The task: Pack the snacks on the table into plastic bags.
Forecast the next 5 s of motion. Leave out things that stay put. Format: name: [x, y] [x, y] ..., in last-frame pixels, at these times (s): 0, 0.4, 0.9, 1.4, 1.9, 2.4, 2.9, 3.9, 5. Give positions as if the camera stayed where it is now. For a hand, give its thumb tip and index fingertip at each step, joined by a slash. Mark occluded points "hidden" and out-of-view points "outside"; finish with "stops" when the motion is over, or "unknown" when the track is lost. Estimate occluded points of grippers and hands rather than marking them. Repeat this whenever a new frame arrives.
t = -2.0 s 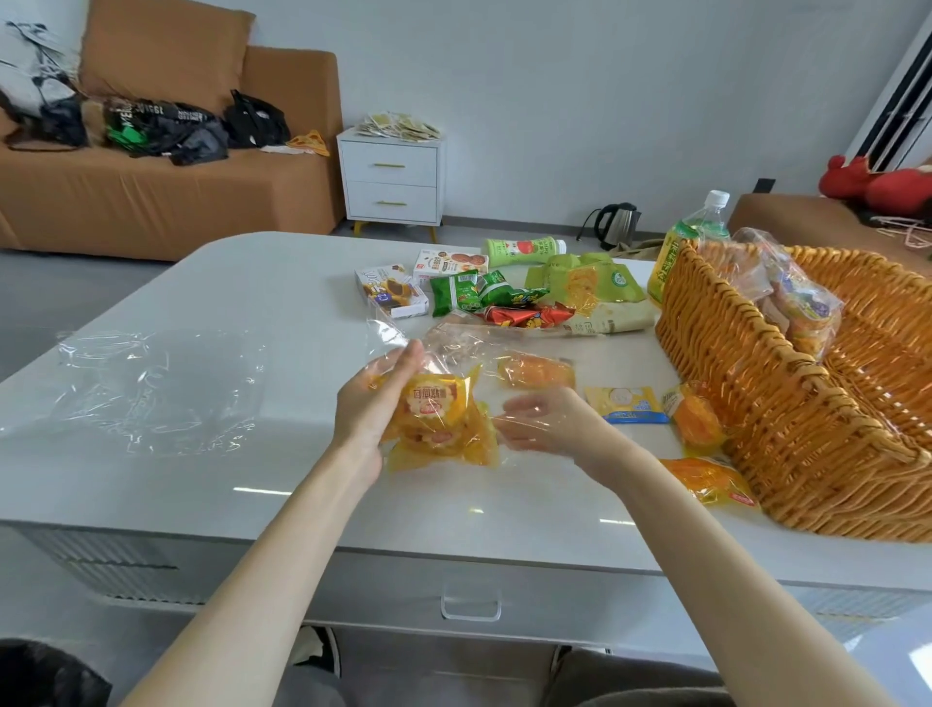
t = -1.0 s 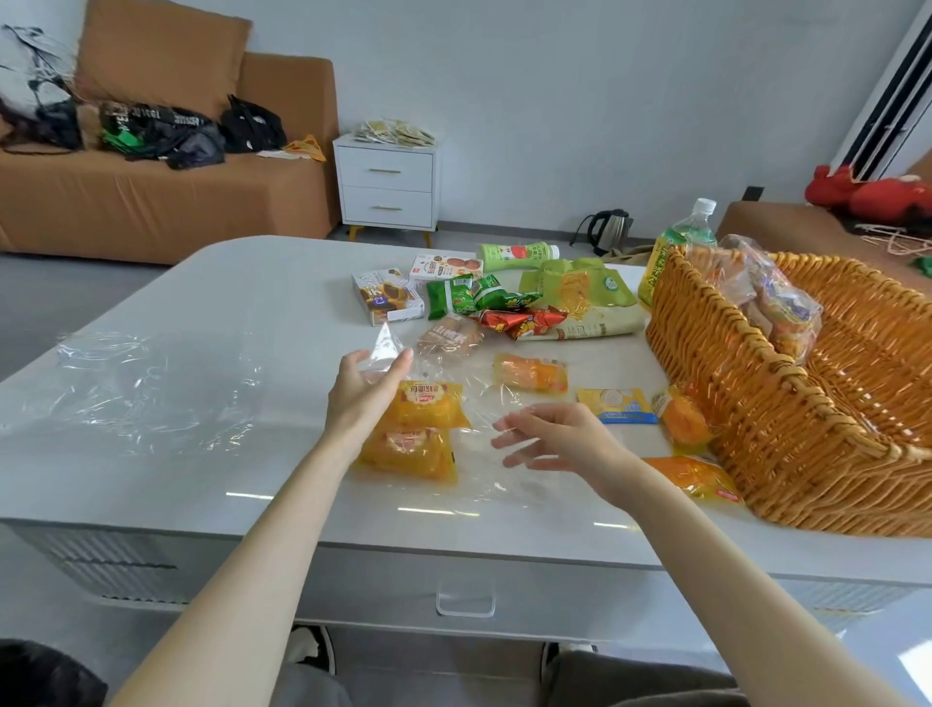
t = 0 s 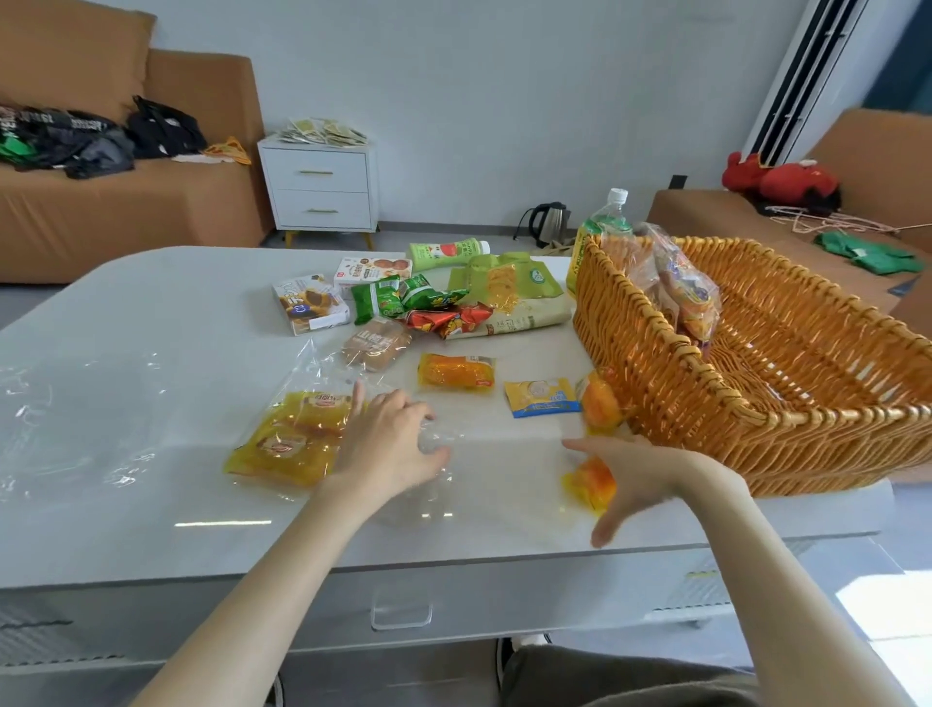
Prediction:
clear plastic bag with yellow snack packets: [309, 433] [309, 433] [309, 433] [309, 433] [309, 433] [309, 433] [309, 433] [309, 431] [365, 415]
orange wrapped bread packet: [456, 372] [476, 373] [472, 321] [441, 402] [499, 477] [483, 454] [514, 414] [391, 419] [412, 373]
orange wrapped bread packet: [600, 402] [600, 402] [599, 376] [567, 378] [575, 386] [525, 423] [555, 390] [441, 405] [453, 355]
orange wrapped bread packet: [591, 484] [561, 431] [563, 387] [531, 393] [566, 458] hidden hidden [497, 439] [497, 439]
left hand: [450, 437]/[437, 403] [452, 387]/[471, 339] [485, 333]/[458, 306] [451, 384]/[437, 381] [483, 449]/[489, 449] [492, 459]/[453, 411] [437, 447]/[377, 358] [287, 381]/[246, 381] [327, 366]/[358, 390]
right hand: [590, 541]/[565, 438] [526, 465]/[568, 433] [548, 412]/[589, 377] [514, 422]/[539, 400] [547, 407]/[581, 395] [497, 432]/[497, 434] [526, 380]/[514, 396] [420, 400]/[419, 409] [430, 342]/[419, 347]

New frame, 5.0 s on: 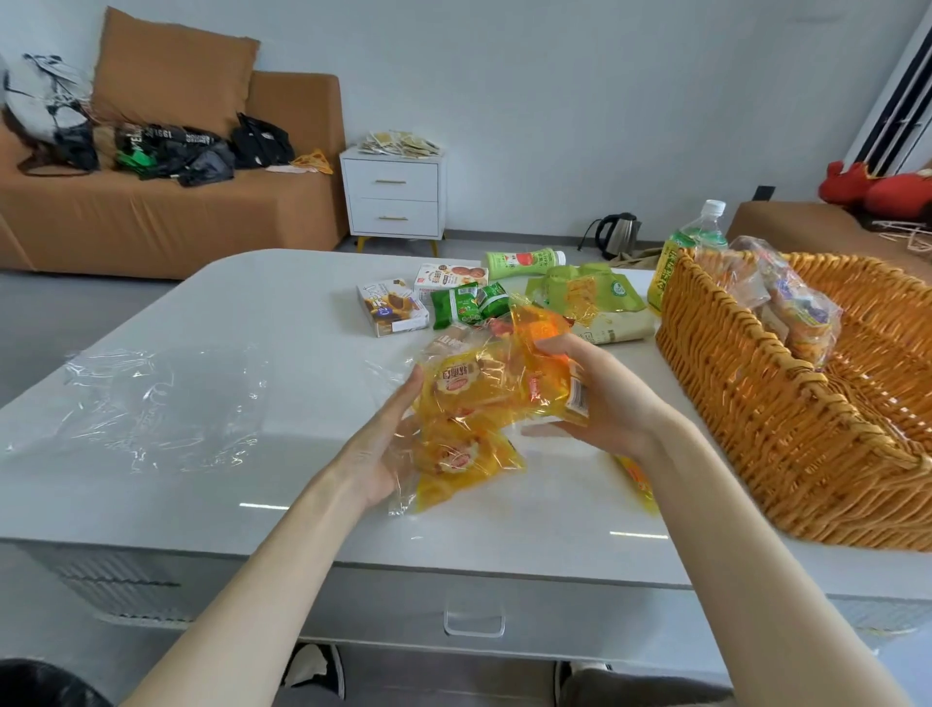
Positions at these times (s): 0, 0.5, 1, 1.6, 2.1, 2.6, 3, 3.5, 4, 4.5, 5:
clear plastic bag with yellow snack packets: [454, 420] [509, 391] [529, 411] [515, 375] [499, 388] [483, 400] [458, 421] [476, 408] [478, 426] [480, 428] [469, 419]
orange wrapped bread packet: [510, 382] [510, 354] [537, 345] [577, 304] [556, 266] [509, 357] [471, 385] [502, 412] [507, 425] stops
orange wrapped bread packet: [552, 367] [563, 304] [559, 307] [602, 282] [588, 268] [551, 412] [519, 446] [533, 246] [464, 349] [451, 385] [452, 369]
left hand: [426, 370]/[448, 395] [480, 387]/[468, 346] [504, 386]/[483, 339] [463, 319]/[459, 325] [460, 336]/[448, 352] [448, 347]/[442, 361] [432, 352]/[436, 356] [425, 332]/[414, 348] [421, 343]/[416, 356] [417, 349]/[413, 360] [409, 347]/[406, 361]
right hand: [529, 352]/[517, 356] [542, 307]/[530, 309] [531, 309]/[532, 306] [568, 287]/[582, 280] [543, 280]/[566, 259] [501, 380]/[525, 359] [474, 414]/[482, 407] [502, 245]/[525, 223] [445, 316]/[469, 321] [440, 350]/[470, 345] [483, 324]/[507, 355]

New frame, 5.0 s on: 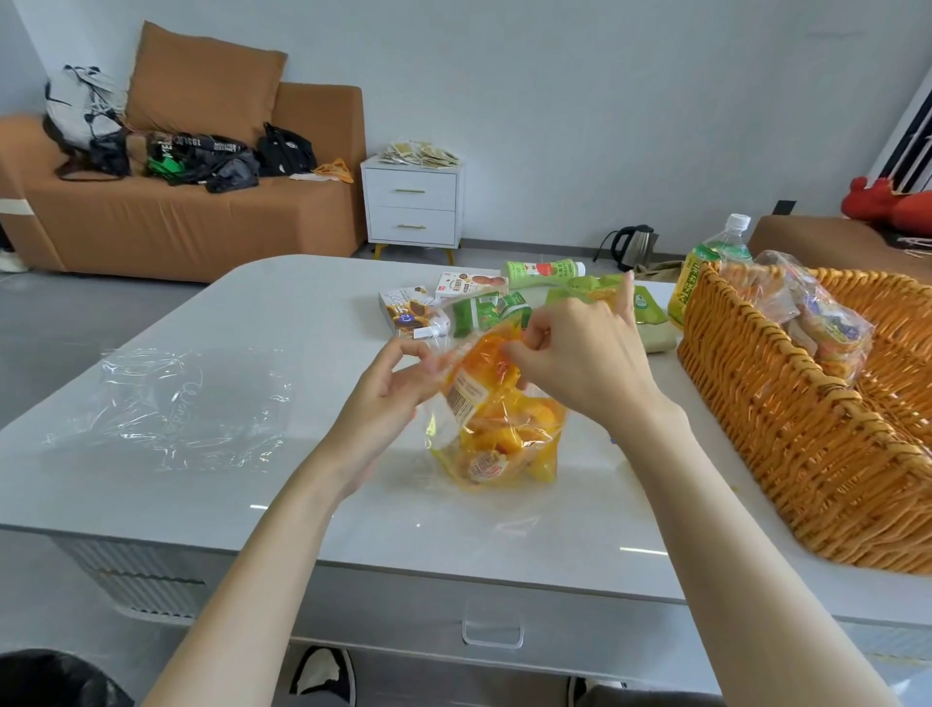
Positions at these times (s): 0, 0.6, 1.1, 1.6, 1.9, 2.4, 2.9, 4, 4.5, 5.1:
clear plastic bag with yellow snack packets: [498, 426] [489, 426] [488, 445] [498, 448] [502, 464] [492, 437] [491, 446] [493, 461] [487, 447] [441, 440]
orange wrapped bread packet: [482, 376] [455, 404] [451, 443] [460, 445] [464, 439] [464, 406] [451, 439] [451, 470] [441, 451] hidden
orange wrapped bread packet: [663, 480] [663, 480] [663, 480] [663, 480] [663, 480] [663, 480] [663, 480] [663, 480] [663, 480] [659, 449]
left hand: [441, 353]/[438, 367] [436, 353]/[434, 365] [458, 366]/[454, 378] [438, 399]/[437, 371] [460, 429]/[471, 396] [438, 383]/[461, 364] [440, 390]/[461, 369] [451, 398]/[475, 378] [434, 379]/[464, 375] [375, 378]/[368, 355]
right hand: [513, 332]/[537, 363] [479, 343]/[474, 328] [470, 400]/[470, 389] [485, 433]/[447, 404] [475, 460]/[453, 401] [462, 411]/[477, 377] [482, 453]/[463, 390] [500, 432]/[480, 435] [499, 382]/[483, 393] [608, 416]/[606, 384]

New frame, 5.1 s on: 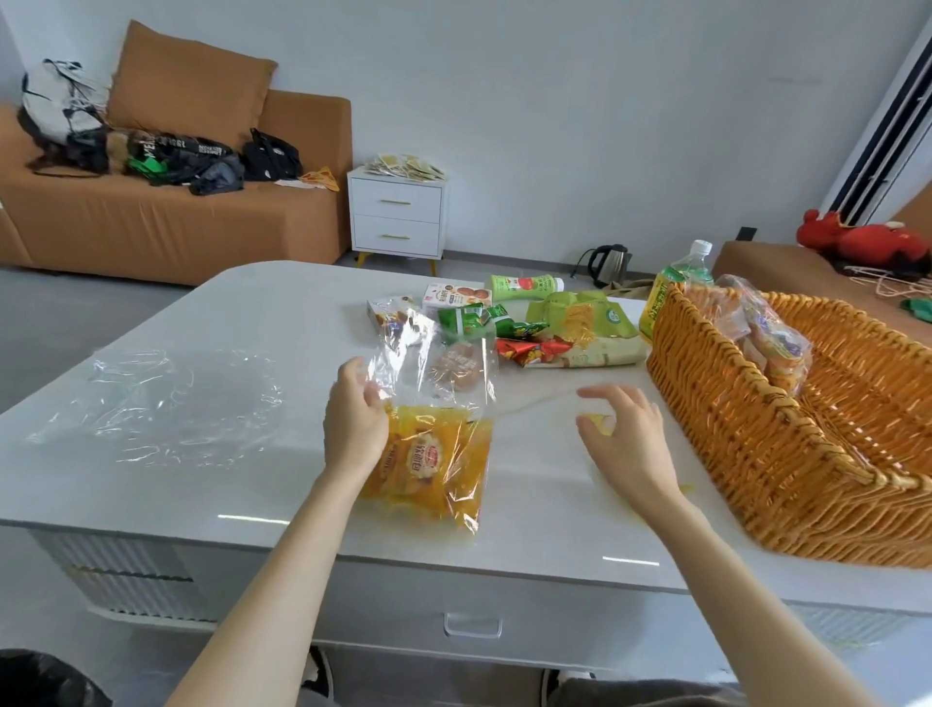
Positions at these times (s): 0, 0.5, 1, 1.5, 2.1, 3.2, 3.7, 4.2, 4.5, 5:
clear plastic bag with yellow snack packets: [430, 440] [457, 458] [471, 485] [465, 478] [460, 482] [440, 446] [437, 448] [440, 464] stops
orange wrapped bread packet: [623, 448] [626, 431] [594, 420] [525, 437] [509, 466] [495, 478] [464, 489] [464, 511] [460, 521] [451, 520]
left hand: [369, 381]/[363, 360] [504, 466]/[454, 367] [476, 448]/[438, 392] [476, 501]/[442, 390] [463, 512]/[446, 400] [479, 611]/[493, 465] [454, 578]/[461, 501] [382, 540]/[407, 520] [382, 555]/[408, 526] [358, 528]/[369, 512]
right hand: [583, 420]/[582, 391] [612, 443]/[641, 421] [574, 392]/[591, 375] [507, 420]/[512, 437] [527, 438]/[517, 460] [587, 504]/[526, 469] [528, 501]/[497, 474] [526, 522]/[498, 519] [508, 536]/[495, 529] [508, 504]/[498, 520]

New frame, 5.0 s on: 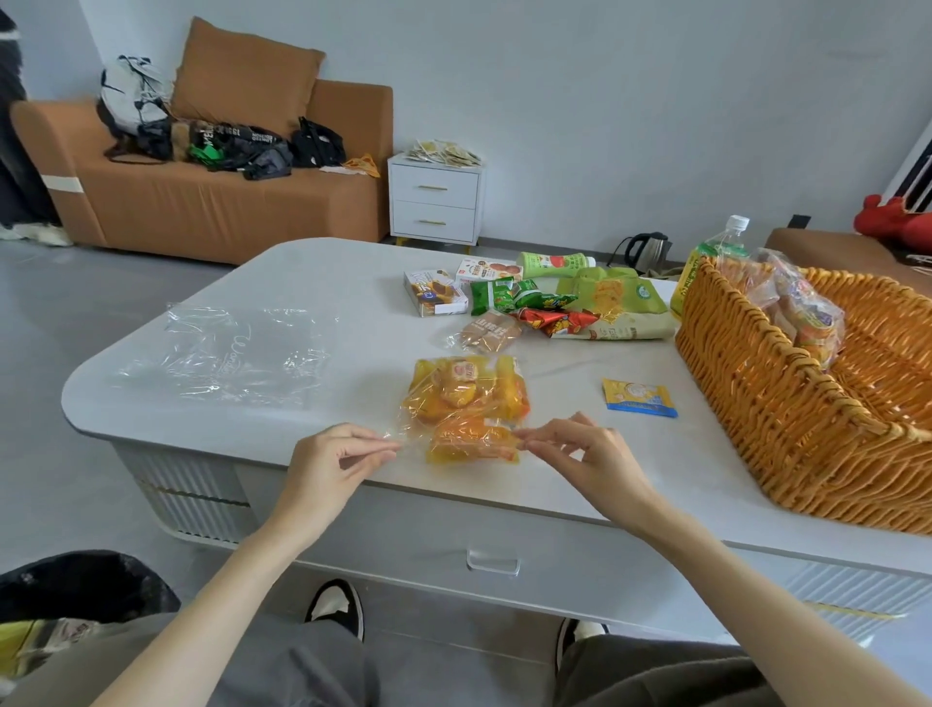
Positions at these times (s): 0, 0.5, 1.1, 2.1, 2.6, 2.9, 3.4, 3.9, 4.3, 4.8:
clear plastic bag with yellow snack packets: [466, 407] [457, 410] [466, 393] [476, 408] [470, 399] [471, 400] [467, 400] [465, 411] [480, 410] [490, 414]
orange wrapped bread packet: [473, 440] [460, 446] [472, 417] [482, 448] [460, 440] [468, 437] [485, 432] [493, 440] [494, 439] [537, 420]
left hand: [391, 456]/[401, 442] [370, 441]/[385, 435] [379, 394]/[395, 391] [402, 437]/[383, 419] [429, 419]/[414, 424] [418, 425]/[424, 422] [444, 453]/[435, 425] [436, 427]/[383, 395] [461, 377]/[445, 351] [456, 375]/[446, 361]
right hand: [526, 439]/[517, 451] [511, 440]/[506, 454] [534, 399]/[523, 408] [532, 439]/[563, 439] [495, 467]/[477, 421] [511, 462]/[497, 410] [526, 430]/[521, 403] [546, 426]/[545, 400] [512, 434]/[515, 417] [555, 400]/[548, 370]

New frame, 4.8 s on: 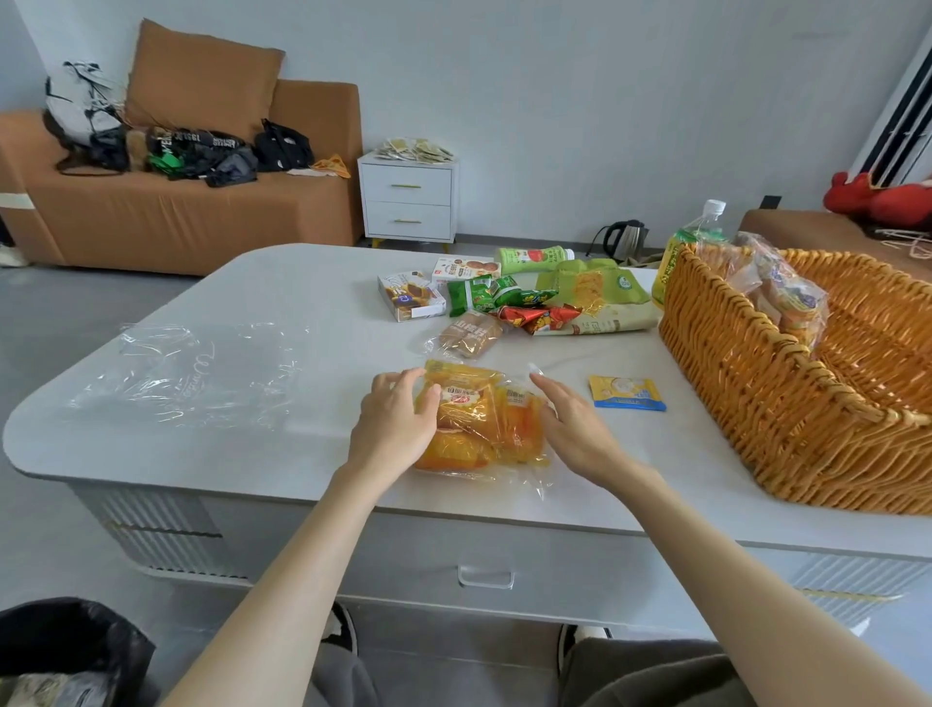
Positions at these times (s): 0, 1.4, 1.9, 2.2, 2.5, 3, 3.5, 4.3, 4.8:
clear plastic bag with yellow snack packets: [473, 423] [517, 368] [766, 235] outside [905, 295] [840, 323] [865, 315] stops
orange wrapped bread packet: [523, 426] [570, 352] [841, 192] hidden hidden hidden hidden hidden hidden
left hand: [434, 385]/[424, 370] [472, 354]/[457, 346] [685, 239]/[644, 229] [818, 240]/[773, 222] [788, 295]/[760, 253] [763, 297]/[756, 254] [725, 249]/[708, 215] [380, 377]/[378, 342] [330, 395]/[312, 377]
right hand: [540, 404]/[531, 371] [563, 349]/[572, 351] [842, 171]/[850, 174] outside [926, 251]/outside [816, 256]/[816, 256] [840, 208]/[822, 195] [535, 379]/[524, 357] [453, 371]/[451, 343]

